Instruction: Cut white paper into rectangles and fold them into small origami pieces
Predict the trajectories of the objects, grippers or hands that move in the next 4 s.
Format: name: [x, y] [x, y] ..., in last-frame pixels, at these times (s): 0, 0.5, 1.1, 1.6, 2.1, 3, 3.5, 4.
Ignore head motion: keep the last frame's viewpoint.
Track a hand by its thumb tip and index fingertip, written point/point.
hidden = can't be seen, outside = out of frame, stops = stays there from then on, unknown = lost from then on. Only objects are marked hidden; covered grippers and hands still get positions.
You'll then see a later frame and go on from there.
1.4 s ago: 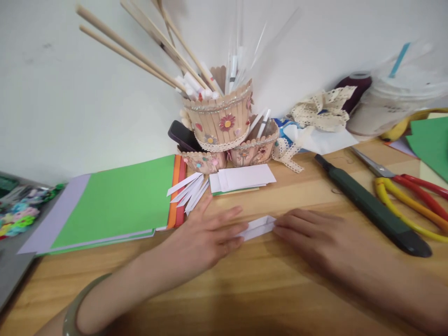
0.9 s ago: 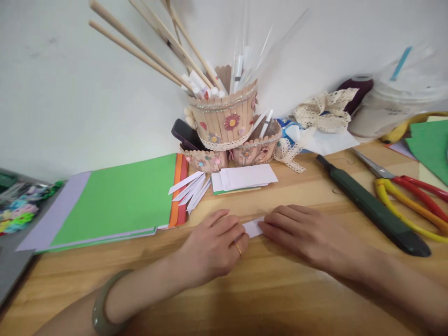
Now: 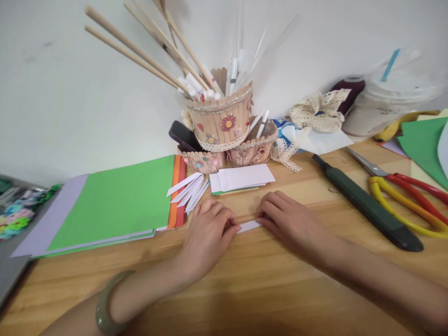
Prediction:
folded white paper strip: [249, 226] [249, 228] [250, 233] [255, 227] [251, 222] [193, 189] stops
white paper rectangle: [250, 175] [250, 175] [250, 175] [250, 175] [250, 175] [250, 175] [248, 177] [260, 170]
left hand: [235, 224]/[234, 226] [239, 230]/[239, 232] [245, 231]/[243, 240] [235, 226]/[244, 237] [228, 223]/[226, 232] [199, 205]/[192, 181] [198, 195]/[199, 175] [188, 192]/[197, 174]
right hand: [258, 216]/[260, 220] [262, 225]/[263, 229] [260, 234]/[256, 241] [274, 226]/[269, 237] [282, 224]/[274, 231] [281, 201]/[267, 200] [262, 193]/[259, 179] [275, 183]/[272, 179]

